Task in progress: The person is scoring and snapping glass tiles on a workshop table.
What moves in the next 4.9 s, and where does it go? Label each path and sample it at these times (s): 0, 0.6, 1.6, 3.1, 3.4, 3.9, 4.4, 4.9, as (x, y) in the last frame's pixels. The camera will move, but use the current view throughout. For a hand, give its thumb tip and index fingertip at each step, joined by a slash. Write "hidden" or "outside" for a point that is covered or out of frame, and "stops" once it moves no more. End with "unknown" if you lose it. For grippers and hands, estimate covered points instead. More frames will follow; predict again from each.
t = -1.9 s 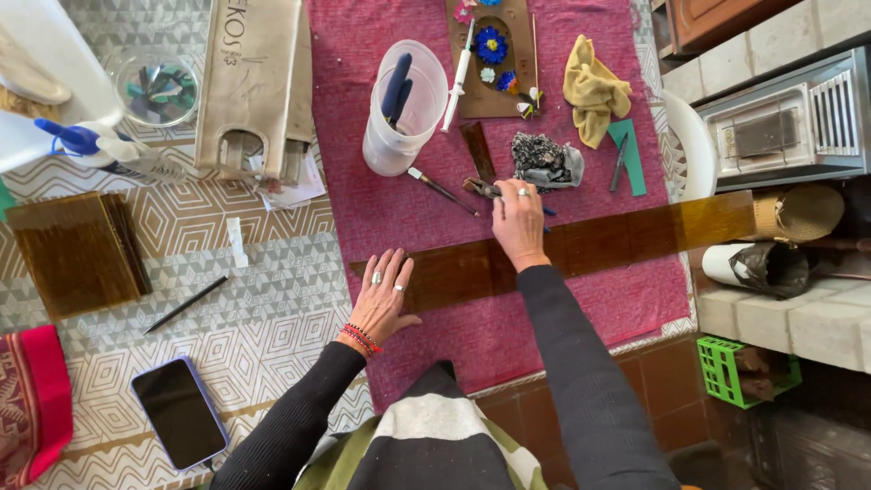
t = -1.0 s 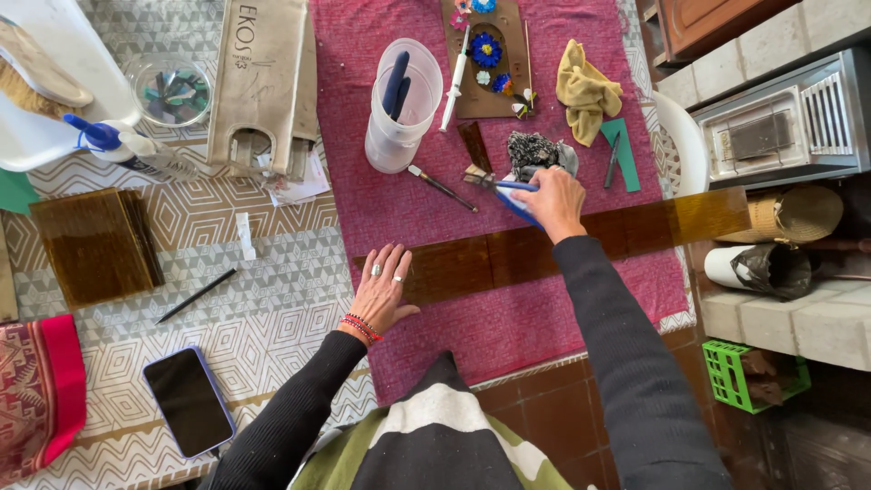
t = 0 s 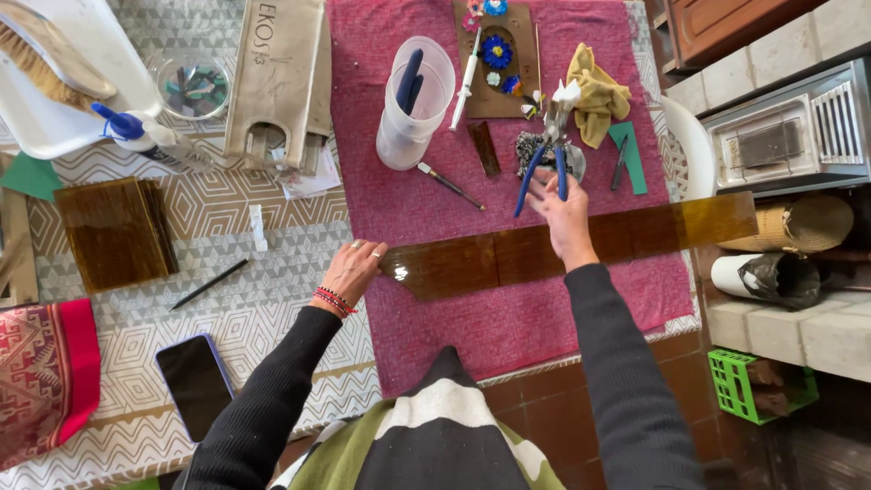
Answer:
long amber glass strip: (572, 244) (571, 256) (543, 272) (546, 277) (546, 278) (545, 280) (544, 276) (570, 271)
blue-handled pliers: (548, 154) (499, 310) (419, 358) stops
crumpled white tissue: (565, 98) (563, 116) stops
left hand: (377, 265)/(382, 252) (378, 283)/(384, 258) (340, 265)/(354, 268) (348, 284)/(361, 294) (348, 287)/(361, 299) (347, 290)/(360, 302) (347, 288)/(359, 300) (314, 258)/(327, 266)
right hand: (540, 195)/(551, 190) (497, 355)/(502, 346) (430, 409)/(433, 407) (417, 393)/(418, 393) (412, 401)/(417, 401) (410, 407)/(418, 403) (413, 406)/(418, 397) (420, 404)/(418, 390)

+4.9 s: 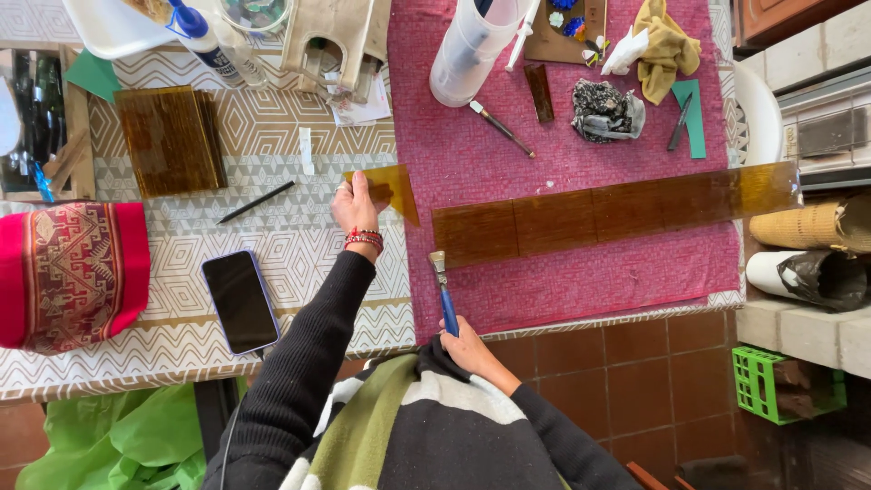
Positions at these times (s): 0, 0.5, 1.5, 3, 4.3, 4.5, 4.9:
long amber glass strip: (615, 212) (615, 212) (601, 208) (589, 207) (584, 207) (588, 208) (638, 204)
blue-handled pliers: (445, 293) (443, 290) (465, 299) (503, 271) (501, 272) (497, 273) (504, 280)
irregular amber glass offcut: (388, 189) (437, 148) stops
rectangular amber glass tile: hidden hidden hidden hidden hidden (440, 221) (427, 203)
left hand: (357, 171)/(368, 183) (422, 152)/(424, 144) (433, 215)/(431, 216) (414, 205)/(406, 202) (410, 210)/(402, 209) (410, 211)/(403, 211) (391, 192)/(384, 189)
right hand: (445, 334)/(443, 323) (443, 330)/(444, 322) (475, 342)/(474, 309) (502, 301)/(497, 297) (492, 314)/(497, 308) (492, 312)/(494, 307) (506, 317)/(503, 314)

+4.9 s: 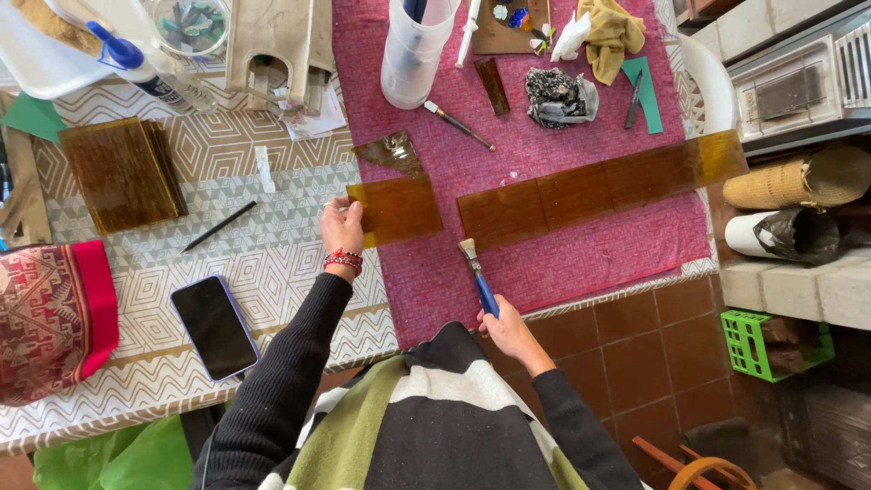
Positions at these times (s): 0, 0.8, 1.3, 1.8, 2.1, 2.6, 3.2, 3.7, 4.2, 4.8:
long amber glass strip: (602, 189) (602, 189) (605, 194) (605, 193) (591, 199) (592, 203) (589, 200) (582, 203) stops
blue-handled pliers: (480, 278) (481, 280) (491, 289) (541, 291) (538, 285) (531, 289) (532, 290) (533, 282) (532, 266) (528, 264)
rectangular amber glass tile: (396, 210) (409, 160) stops
left hand: (357, 203)/(350, 201) (421, 206)/(404, 199) (486, 230)/(486, 220) (471, 218)/(473, 207) (445, 228)/(448, 218) (430, 214)/(443, 226) (405, 207)/(441, 229) (443, 234)/(441, 224) stops
right hand: (487, 315)/(483, 312) (486, 317)/(483, 314) (499, 326)/(493, 317) (551, 332)/(543, 294) (549, 326)/(540, 288) (543, 329)/(528, 302) (542, 330)/(530, 298) (540, 320)/(531, 287) (538, 302)/(526, 290) (521, 304)/(526, 304)

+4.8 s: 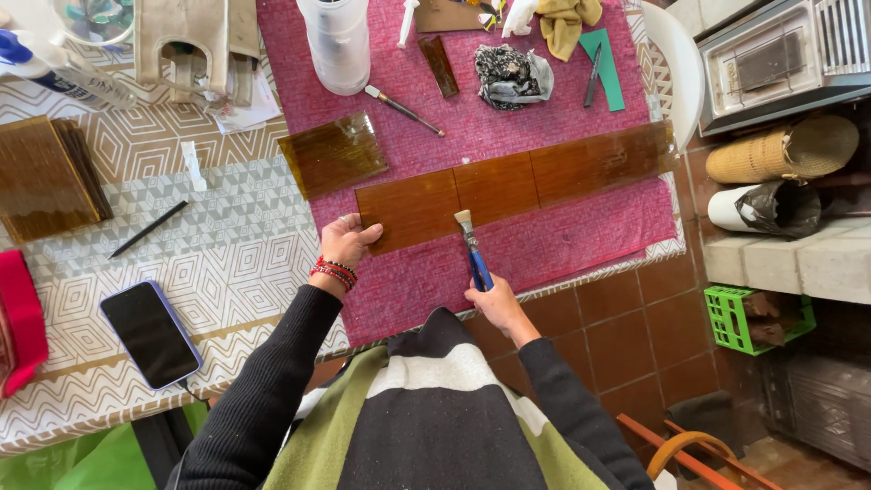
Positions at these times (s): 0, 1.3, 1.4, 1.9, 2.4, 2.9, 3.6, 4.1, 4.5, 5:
long amber glass strip: (517, 184) (568, 170) (568, 170) (568, 170) (568, 170) (569, 166) (553, 171) (500, 198) stops
blue-handled pliers: (474, 250) (477, 258) (478, 259) (477, 254) (484, 252) (481, 258) (506, 276) (479, 280) (480, 270) (477, 262)
left hand: (379, 224)/(376, 216) (327, 190)/(326, 176) (327, 182)/(325, 170) (323, 180)/(301, 158) (354, 202)/(354, 191) (473, 192)/(472, 189) (452, 189)/(456, 178) (385, 217)/(391, 205) (388, 219)/(392, 208) (389, 221)/(393, 213)
right hand: (467, 292)/(472, 291) (485, 290)/(475, 272) (486, 290)/(477, 272) (485, 290)/(476, 272) (491, 289)/(483, 270) (489, 294)/(482, 273) (514, 319)/(507, 280) (489, 320)/(477, 292) (489, 307)/(480, 275) (481, 298)/(474, 292)

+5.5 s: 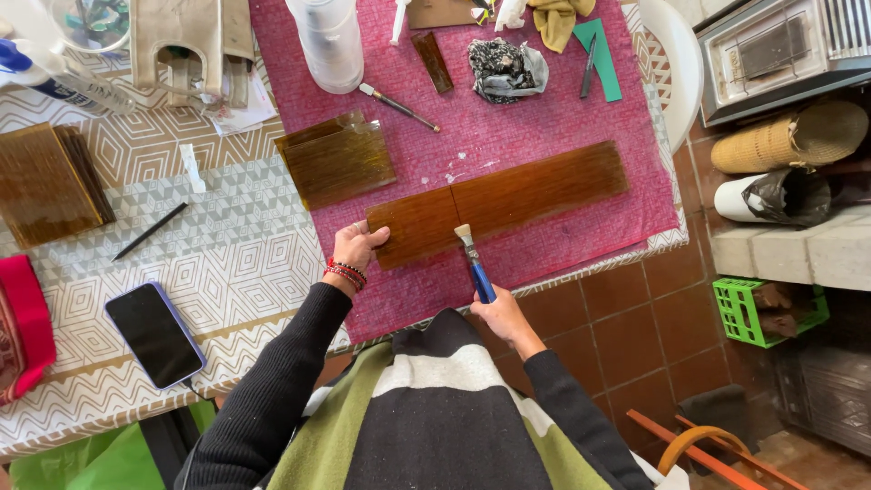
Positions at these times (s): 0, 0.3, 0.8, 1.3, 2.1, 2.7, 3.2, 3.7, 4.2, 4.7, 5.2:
long amber glass strip: (498, 200) (499, 200) (539, 193) (539, 193) (539, 193) (540, 191) (512, 193) (501, 194) (493, 201) (462, 218) (448, 229)
blue-handled pliers: (475, 264) (478, 264) (477, 267) (482, 269) (479, 265) (482, 271) (507, 285) (527, 272) (600, 241) (606, 206) (609, 205)
rectangular amber glass tile: hidden (417, 227) (399, 217) (349, 168) (338, 162) (352, 165) stops
left hand: (385, 228)/(389, 220) (386, 227)/(389, 220) (365, 218)/(367, 209) (309, 172)/(310, 162) (315, 172)/(267, 157) (473, 211)/(475, 198) (427, 200)/(433, 188) (394, 216)/(389, 215) (395, 218)/(388, 219) (361, 239)/(362, 235) (360, 246)/(365, 236)
right hand: (473, 306)/(477, 304) (476, 307)/(482, 304) (487, 306)/(480, 298) (491, 302)/(485, 301) (487, 303)/(480, 296) (494, 310)/(485, 303) (518, 324)/(508, 283) (528, 311)/(514, 286) (586, 267)/(583, 257) (587, 228)/(619, 210) (559, 207)/(565, 194)

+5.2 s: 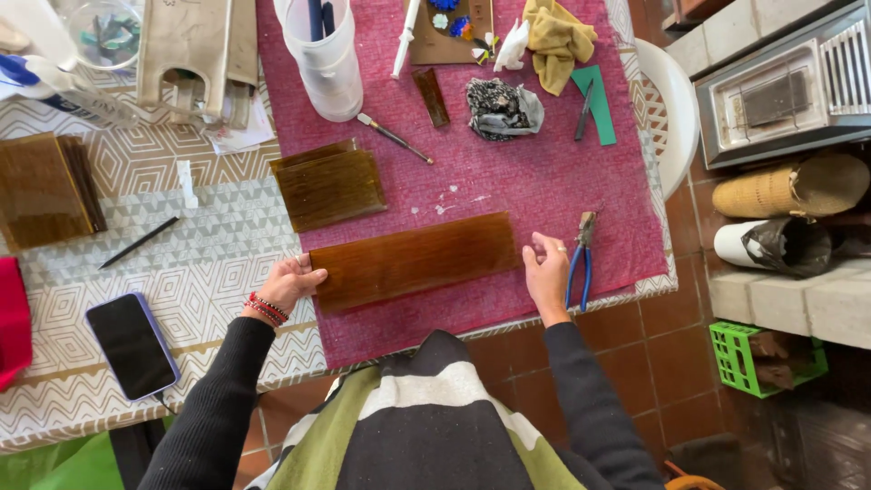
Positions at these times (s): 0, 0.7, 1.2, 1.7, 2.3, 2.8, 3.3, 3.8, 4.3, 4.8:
dark-handled glass cutter: (395, 139) (394, 136) (473, 175) (515, 269) (507, 251) (504, 252) (513, 256) (516, 271) (517, 281) (515, 293)
left hand: (323, 273)/(331, 263) (309, 275)/(290, 258) (294, 280)/(289, 266) (444, 273)/(457, 261) (495, 245)/(506, 224) (492, 243)/(501, 221) (486, 256)/(503, 224) (479, 269)/(485, 252) (478, 276)/(485, 258) (485, 274)/(493, 252)
right hand: (526, 247)/(533, 235) (399, 168)/(399, 137) (471, 186)/(479, 199) (515, 270)/(521, 256) (508, 253)/(511, 231) (505, 252)/(505, 238) (509, 259)/(513, 236) (516, 267)/(514, 248) (515, 277)/(516, 261) (513, 285)/(512, 274)

